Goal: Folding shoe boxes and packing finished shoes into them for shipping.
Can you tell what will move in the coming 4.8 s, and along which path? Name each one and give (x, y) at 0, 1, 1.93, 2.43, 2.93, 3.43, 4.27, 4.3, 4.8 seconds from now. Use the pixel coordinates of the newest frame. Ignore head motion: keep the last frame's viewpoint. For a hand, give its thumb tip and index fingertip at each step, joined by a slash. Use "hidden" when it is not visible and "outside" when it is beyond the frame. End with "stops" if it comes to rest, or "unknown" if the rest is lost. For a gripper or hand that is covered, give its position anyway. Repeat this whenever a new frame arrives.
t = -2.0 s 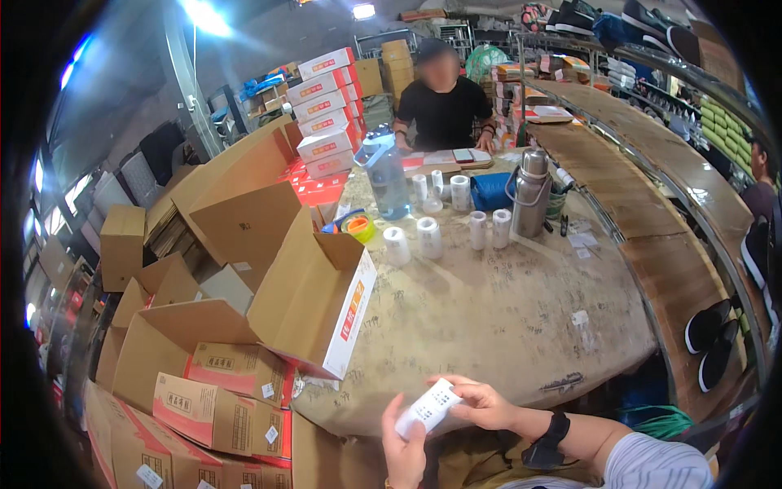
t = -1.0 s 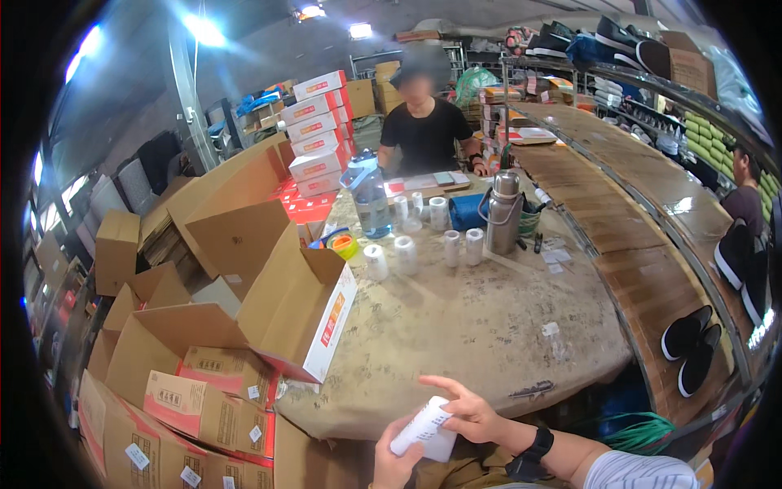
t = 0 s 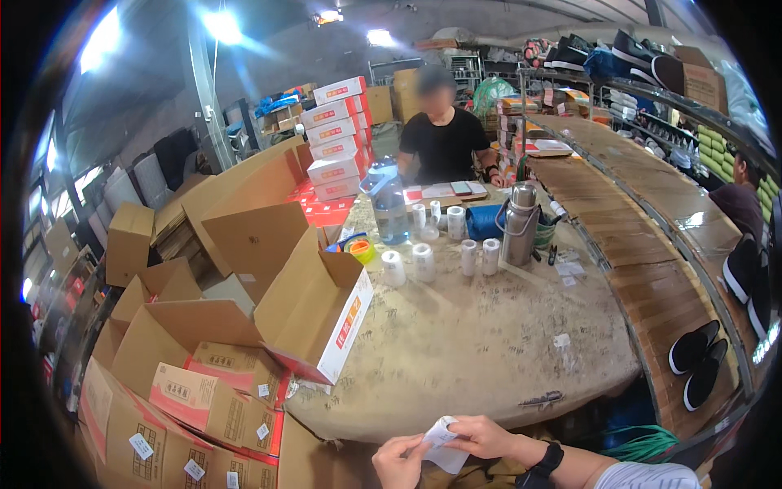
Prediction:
white label roll: (440, 435) (435, 431) (459, 409) (510, 362) (509, 365) (515, 361) stops
small white sticker label: hidden hidden (422, 437) hidden hidden hidden (345, 424) (348, 421) (356, 395)
left hand: (426, 442)/(420, 437) (417, 445)/(416, 445) (414, 440)/(408, 442) (465, 466)/(474, 461) outside outside (389, 411)/(377, 411) (387, 409)/(376, 408) (348, 405)/(341, 405)
right hand: (447, 445)/(445, 436) (442, 435)/(447, 429) (470, 407)/(467, 405) (521, 357)/(518, 358) stops

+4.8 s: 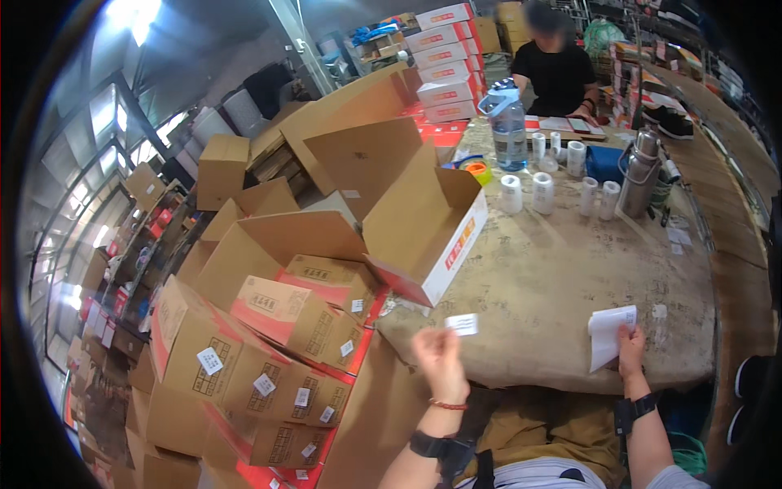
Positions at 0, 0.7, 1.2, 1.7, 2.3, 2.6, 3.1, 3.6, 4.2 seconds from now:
white label roll: (612, 324) (611, 322) (563, 308) (565, 306) (560, 315) (558, 299) (582, 275) (564, 196) (560, 195)
small white sticker label: (462, 324) (318, 336) stops
scrap of white backing paper: hidden hidden hidden hidden (602, 332) (586, 351) (591, 314) (576, 228) (576, 332)
left hand: (446, 333)/(439, 332) (344, 347)/(323, 341) (482, 340)/(481, 315) (565, 321)/(564, 309) (544, 297)/(551, 291) (526, 291)/(534, 284) (523, 307)/(508, 283) (529, 308)/(515, 284) (528, 307)/(514, 286)
right hand: (621, 323)/(618, 322) (621, 324)/(618, 321) (574, 317)/(577, 309) (570, 321)/(581, 299) (614, 305)/(615, 306) (589, 319)/(591, 308) (592, 282)/(594, 281) (568, 203)/(570, 194) (590, 311)/(586, 291)

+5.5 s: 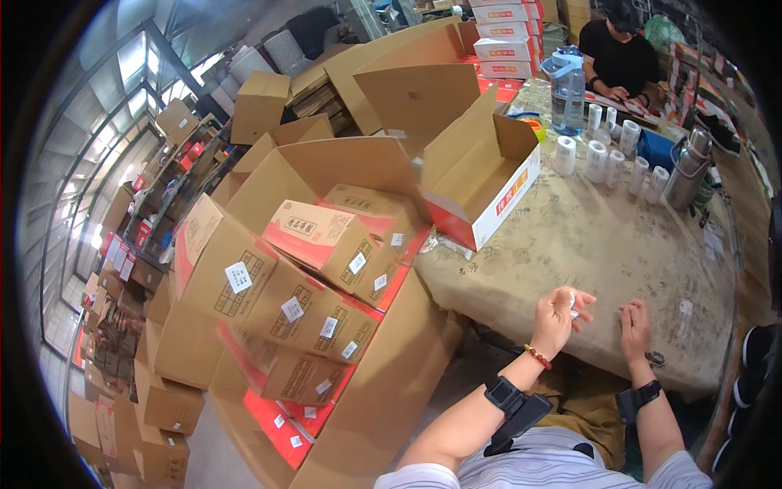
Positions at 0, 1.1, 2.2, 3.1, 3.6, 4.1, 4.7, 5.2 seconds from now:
white label roll: (656, 185) (656, 185) (656, 185) (623, 281) (560, 325) (535, 341) (522, 366) (524, 353)
scrap of white backing paper: (572, 306) (360, 111) hidden hidden hidden hidden hidden hidden
left hand: (561, 281)/(583, 300) (353, 110)/(337, 104) (570, 281)/(567, 250) (575, 280)/(566, 255) (552, 333)/(548, 309) (519, 340)/(522, 328) (508, 367)/(501, 365) (317, 394)/(319, 388)
right hand: (628, 309)/(625, 311) (613, 322)/(616, 322) (648, 242)/(657, 222) (635, 295)/(636, 286) (573, 338)/(567, 328) (549, 355)/(549, 346) (531, 376)/(536, 369) (538, 348)/(533, 346)

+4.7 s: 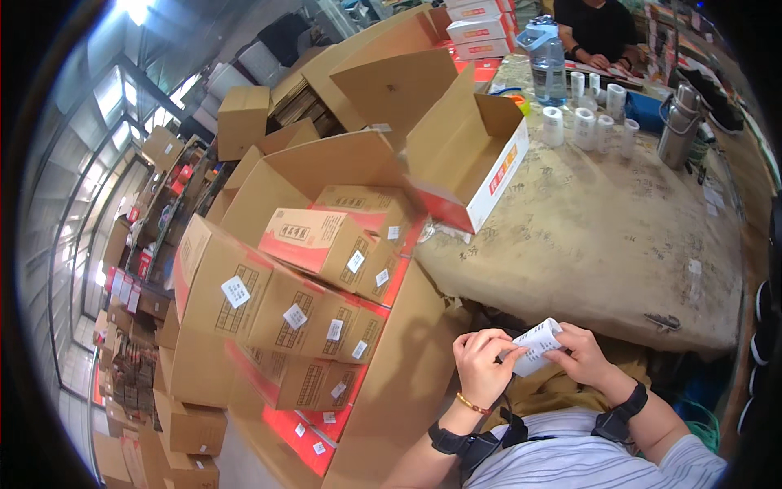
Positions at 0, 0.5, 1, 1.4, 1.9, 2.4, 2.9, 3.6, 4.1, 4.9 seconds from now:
white label roll: (535, 346) (536, 332) (538, 333) (528, 341) (562, 291) (594, 258) (585, 262) (637, 223) (644, 140) (642, 140)
scrap of white backing paper: hidden hidden hidden hidden hidden hidden (645, 281) (645, 268) (660, 175) (603, 364)
left hand: (521, 349)/(514, 347) (334, 398)/(335, 393) (316, 387)/(315, 379) (482, 354)/(471, 327) (555, 319)/(541, 279) (595, 270)/(594, 261) (573, 235)/(583, 232) (575, 240)/(565, 218) stops
right hand: (546, 356)/(550, 347) (551, 326)/(545, 324) (552, 325)/(545, 324) (543, 335)/(538, 331) (580, 295)/(580, 283) (602, 272)/(612, 251) (653, 256)/(653, 256) (651, 231)/(647, 226) (650, 140)/(652, 137) (607, 335)/(606, 333)

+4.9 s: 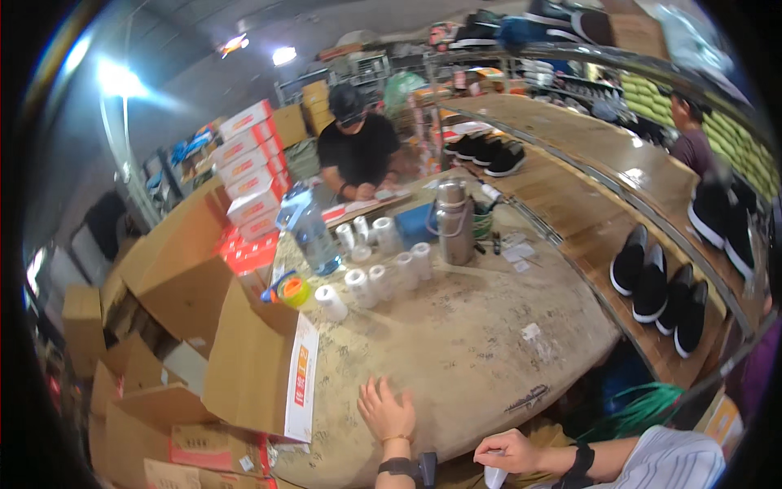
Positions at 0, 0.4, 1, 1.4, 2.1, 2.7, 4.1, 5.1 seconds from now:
scrap of white backing paper: (495, 474) hidden hidden hidden (463, 476) (470, 470) hidden hidden
left hand: (408, 393)/(386, 380) (475, 468)/(479, 456) (486, 461)/(488, 462) (476, 459)/(471, 456) (451, 464)/(448, 456) (471, 466)/(470, 458) (476, 475)/(481, 468) (467, 481)/(478, 486)
right hand: (480, 456)/(478, 453) (488, 450)/(488, 458) (484, 458)/(464, 462) (479, 468)/(459, 460) (470, 486)/(464, 467) (472, 467)/(476, 465) (477, 469)/(485, 463) (481, 481)/(476, 475)

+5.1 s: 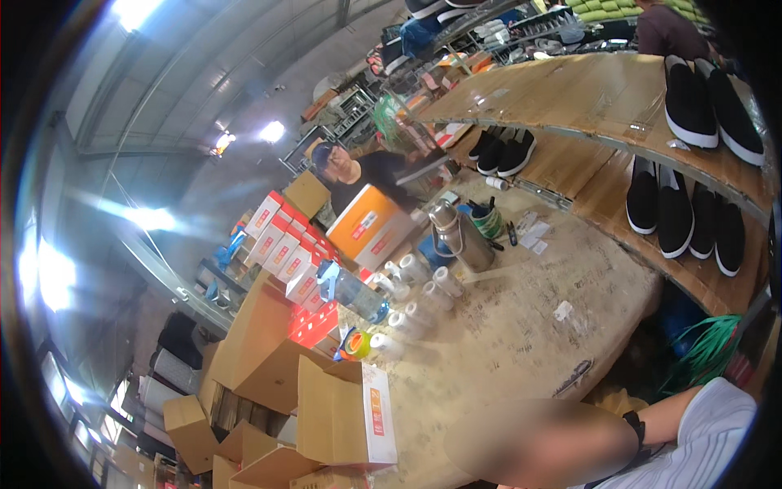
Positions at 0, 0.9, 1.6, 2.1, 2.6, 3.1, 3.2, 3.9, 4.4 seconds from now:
open white and orange shoe box: (346, 412) (346, 412) (346, 412) (346, 412) (346, 412) (346, 412) (346, 412) (353, 414) (458, 383)
left hand: (527, 470)/(538, 473) (514, 458)/(527, 459) (548, 473)/(544, 473) (521, 453)/(520, 462) (531, 473)/(522, 479) (259, 444)/(247, 443) (266, 437)/(247, 433) (378, 448)/(370, 435) (493, 445)/(493, 439)
right hand: (535, 469)/(530, 464) (521, 462)/(524, 460) (551, 469)/(565, 472) (532, 449)/(545, 455) (535, 458)/(544, 469) (530, 463)/(535, 463) (534, 464)/(538, 462) (548, 457)/(553, 455) (563, 447)/(564, 441)

